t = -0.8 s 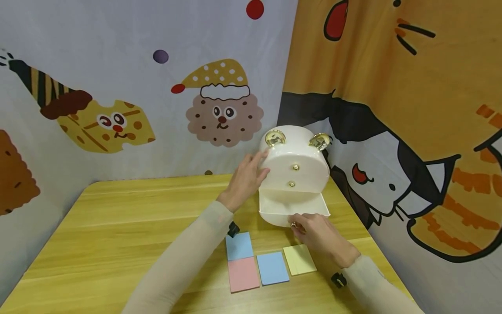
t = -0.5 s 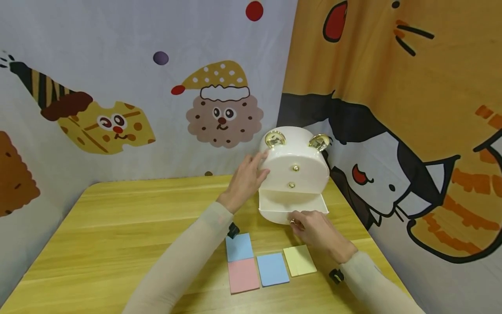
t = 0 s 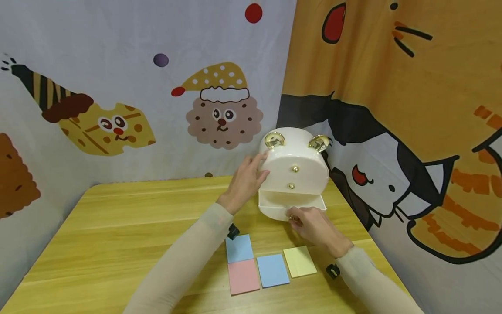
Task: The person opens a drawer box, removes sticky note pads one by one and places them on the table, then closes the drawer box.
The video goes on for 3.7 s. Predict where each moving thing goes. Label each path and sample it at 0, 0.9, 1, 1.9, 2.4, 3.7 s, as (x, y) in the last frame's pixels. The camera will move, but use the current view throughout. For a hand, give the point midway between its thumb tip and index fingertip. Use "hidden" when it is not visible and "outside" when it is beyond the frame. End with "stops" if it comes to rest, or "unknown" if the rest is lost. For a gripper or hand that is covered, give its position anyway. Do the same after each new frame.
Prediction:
white plastic drawer with gold knob: (289, 209) (287, 204) (287, 203) (286, 199) stops
right hand: (292, 221) (290, 211) (289, 210) (288, 205) stops

